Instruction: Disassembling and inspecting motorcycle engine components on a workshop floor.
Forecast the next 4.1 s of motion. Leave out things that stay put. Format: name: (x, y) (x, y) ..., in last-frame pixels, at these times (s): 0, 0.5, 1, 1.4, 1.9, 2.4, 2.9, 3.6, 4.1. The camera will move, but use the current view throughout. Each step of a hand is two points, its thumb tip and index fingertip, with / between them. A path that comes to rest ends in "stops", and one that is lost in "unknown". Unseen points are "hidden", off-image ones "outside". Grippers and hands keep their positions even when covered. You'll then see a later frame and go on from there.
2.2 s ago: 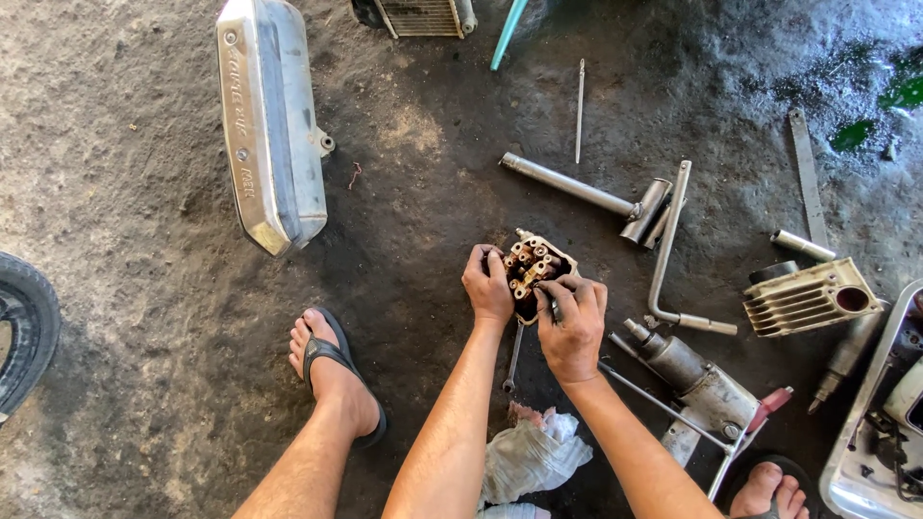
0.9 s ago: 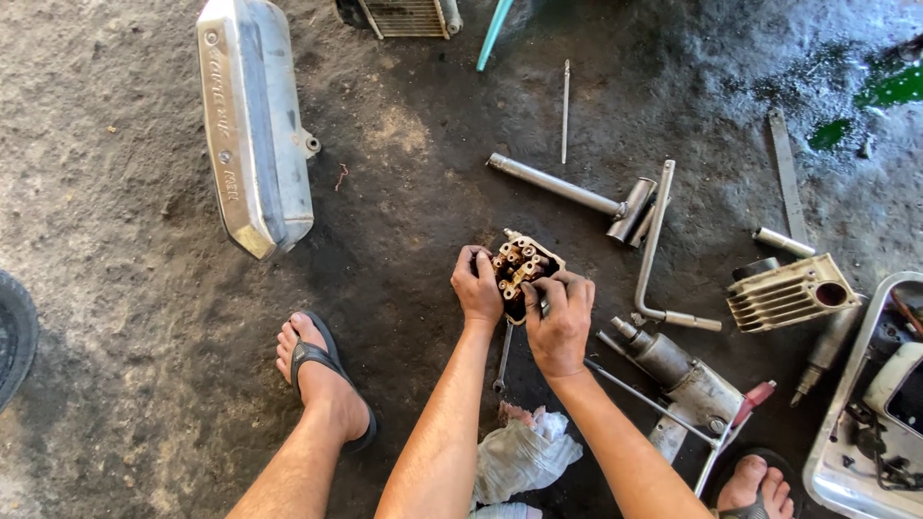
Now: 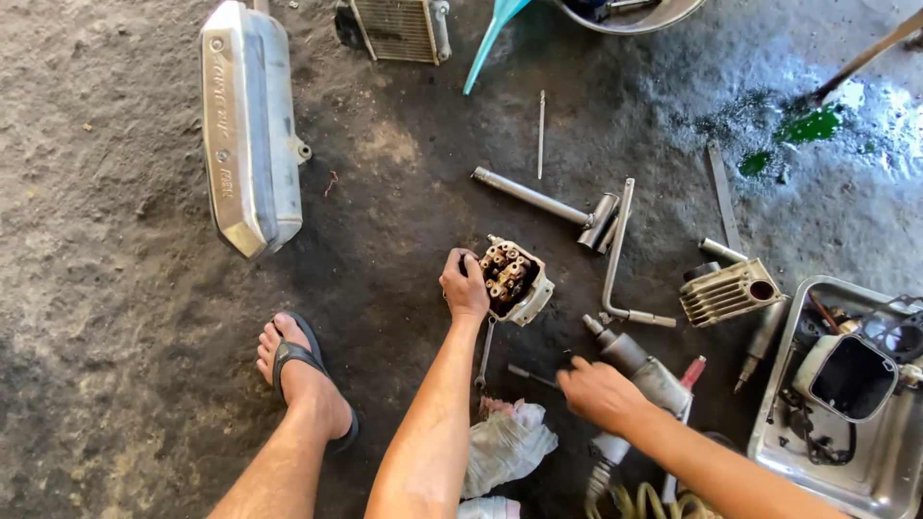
long T-handle socket wrench: (555, 383) (576, 353) (603, 315) (582, 356) stops
thin T-handle wrench: hidden hidden (553, 384) (549, 420) stops
pneumatic impact wrench: (652, 382) (680, 372) stops
left hand: (467, 254)/(471, 257) (472, 256)/(475, 258) (474, 256)/(478, 258) (477, 260)/(480, 261) (487, 259)/(487, 261) stops
right hand: (571, 395)/(574, 388) (594, 377)/(603, 349) (598, 311)/(575, 337) (567, 332)/(556, 346) (555, 343)/(563, 341) (555, 344)/(565, 342) (562, 338)/(554, 341) (558, 351)/(569, 345) (558, 346)/(560, 352)

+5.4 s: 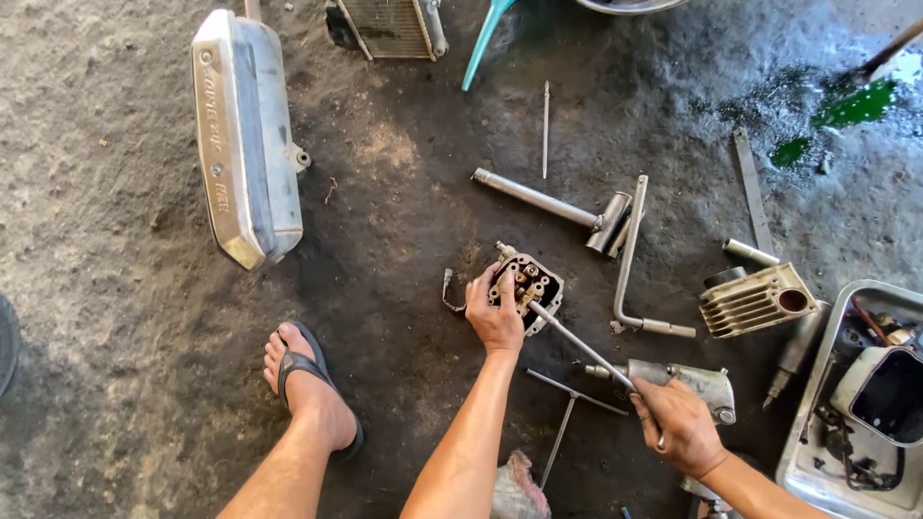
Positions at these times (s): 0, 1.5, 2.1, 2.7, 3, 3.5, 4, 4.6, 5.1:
engine cylinder head: (525, 290) (531, 288) (530, 286) (520, 295) (528, 288) (542, 274) (532, 270) (563, 265) (541, 290)
long T-handle socket wrench: (591, 355) (602, 346) (601, 350) (612, 367) (646, 342) (693, 306) (677, 312) (655, 412) (567, 417)
left hand: (507, 272)/(497, 265) (511, 274)/(502, 263) (513, 269)/(505, 259) (497, 281)/(489, 272) (504, 272)/(495, 266) (520, 259)/(511, 253) (511, 255)/(501, 248) (546, 246)/(534, 241) (616, 283)/(613, 280)
right hand: (637, 401)/(634, 378) (627, 402)/(631, 394) (622, 398)/(627, 391) (648, 378)/(647, 366) (669, 349)/(670, 345) (690, 328)/(676, 334) (684, 329)/(679, 329) (642, 304)/(638, 307) (675, 340)/(680, 325)

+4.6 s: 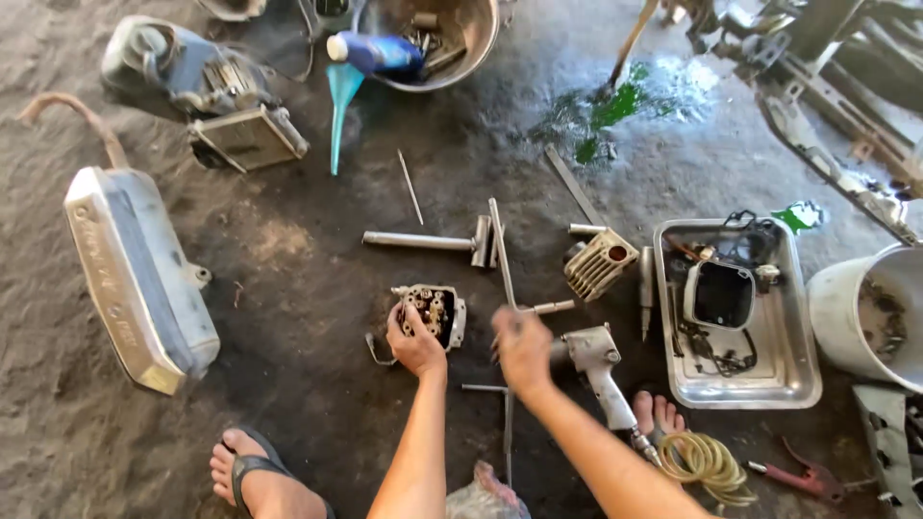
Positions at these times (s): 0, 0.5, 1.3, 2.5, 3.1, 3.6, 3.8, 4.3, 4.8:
engine cylinder head: (430, 316) (410, 346) (410, 346) (409, 321) (539, 304) (569, 288) (569, 288) (563, 286) (522, 299)
long T-handle socket wrench: (506, 404) (444, 445) stops
pneumatic impact wrench: (590, 350) (590, 350) (583, 358) (582, 380) stops
short steel tube socket: (493, 249) (474, 279) (474, 264) (349, 320) (422, 294) (469, 314) (459, 320) (495, 316) hidden
left hand: (409, 307)/(400, 306) (482, 311)/(479, 309) (460, 284)/(469, 294) (353, 334)/(372, 310) (430, 322)/(449, 307) (462, 335)/(447, 310) (460, 334)/(441, 318) (494, 335)/(485, 304) (490, 328)/(481, 309)
right hand: (499, 319)/(500, 323) (536, 336)/(535, 323) (546, 377)/(548, 374) (455, 379)/(451, 319) (584, 292)/(550, 286) (608, 276)/(575, 274) (606, 271)/(576, 271) (592, 306)/(570, 261) (551, 342)/(515, 271)

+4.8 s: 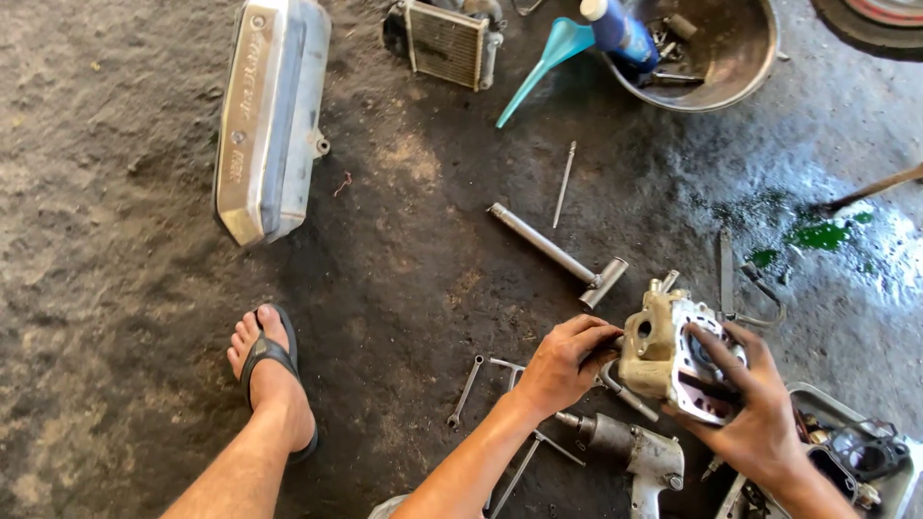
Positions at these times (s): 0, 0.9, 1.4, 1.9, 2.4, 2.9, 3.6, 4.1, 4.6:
engine cylinder head: (681, 358) (591, 358) (603, 364) (608, 359) (660, 369) (705, 370) (703, 378) (647, 381) (651, 377)
left hand: (614, 354)/(619, 332) (581, 349)/(581, 322) (594, 353)/(589, 330) (592, 348)/(594, 321) (668, 375)/(631, 330) (706, 414)/(641, 326) (639, 380)/(640, 349) (645, 382)/(625, 343) (642, 368)/(635, 349)
right hand: (667, 412)/(693, 327) (600, 407)/(584, 323) (603, 417)/(595, 321) (605, 416)/(594, 329) (667, 432)/(660, 354) (705, 427)/(745, 349) (707, 431)/(725, 347) (653, 433)/(639, 349) (678, 400)/(729, 350)

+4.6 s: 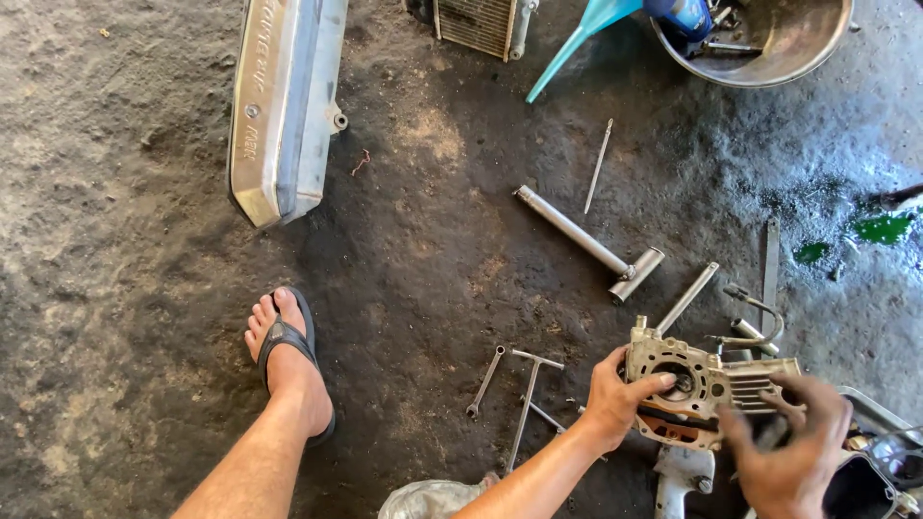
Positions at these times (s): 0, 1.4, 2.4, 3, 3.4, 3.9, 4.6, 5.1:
engine cylinder head: (675, 386) (668, 376) (747, 424) (678, 381) (684, 388) (754, 435) (777, 484) (676, 513)
short steel tube socket: hidden hidden hidden hidden hidden hidden (617, 406) (617, 374)
left hand: (667, 377)/(658, 354) (659, 368)/(646, 340) (753, 434)/(693, 368) (669, 367)/(654, 340) (674, 374)/(665, 344) (769, 428)/(701, 370) (625, 379)/(632, 382) (638, 341)/(646, 328)
right hand: (703, 415)/(768, 367) (668, 360)/(731, 340) (757, 426)/(776, 397) (680, 365)/(734, 345) (683, 374)/(729, 353) (773, 437)/(795, 406) (803, 488)/(820, 445) outside/(723, 489)

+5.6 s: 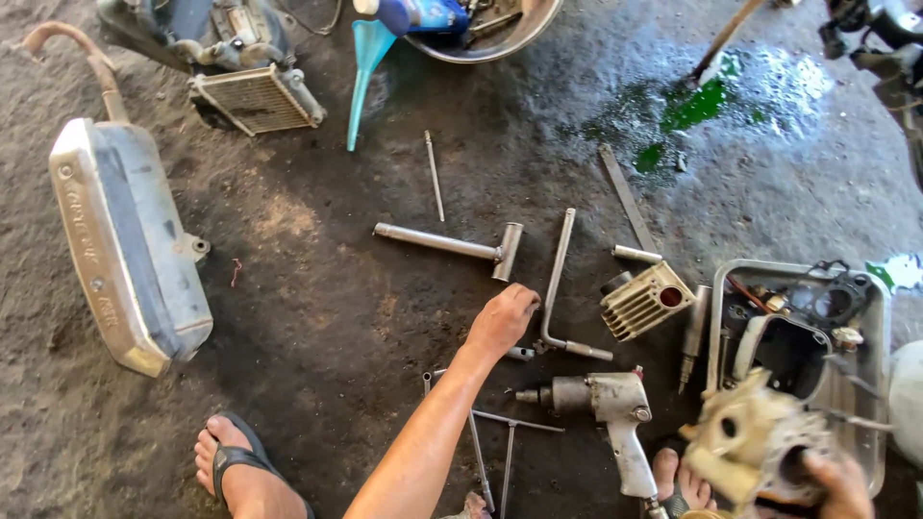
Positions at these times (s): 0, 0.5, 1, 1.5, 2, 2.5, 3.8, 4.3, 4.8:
engine cylinder head: (757, 440) outside (778, 433) (711, 406) (571, 360) (571, 413) (657, 419) (697, 397) (702, 384)
short steel tube socket: (518, 353) (518, 353) (518, 353) (518, 353) (518, 353) (518, 353) (512, 344) (540, 332) (577, 389)
left hand: (535, 305)/(536, 300) (608, 333)/(611, 325) (729, 452)/(754, 443) (662, 427)/(652, 370) (546, 355)/(542, 325) (560, 380)/(571, 379) (508, 355)/(503, 323) (533, 350)/(531, 324) (575, 403)/(573, 369)
right hand: (803, 461)/(784, 422) outside (850, 448)/(806, 420) (758, 412)/(720, 397) (671, 491)/(666, 475) (579, 428)/(586, 363) (674, 397)/(613, 379) (686, 416)/(633, 423) (742, 389)/(685, 389)

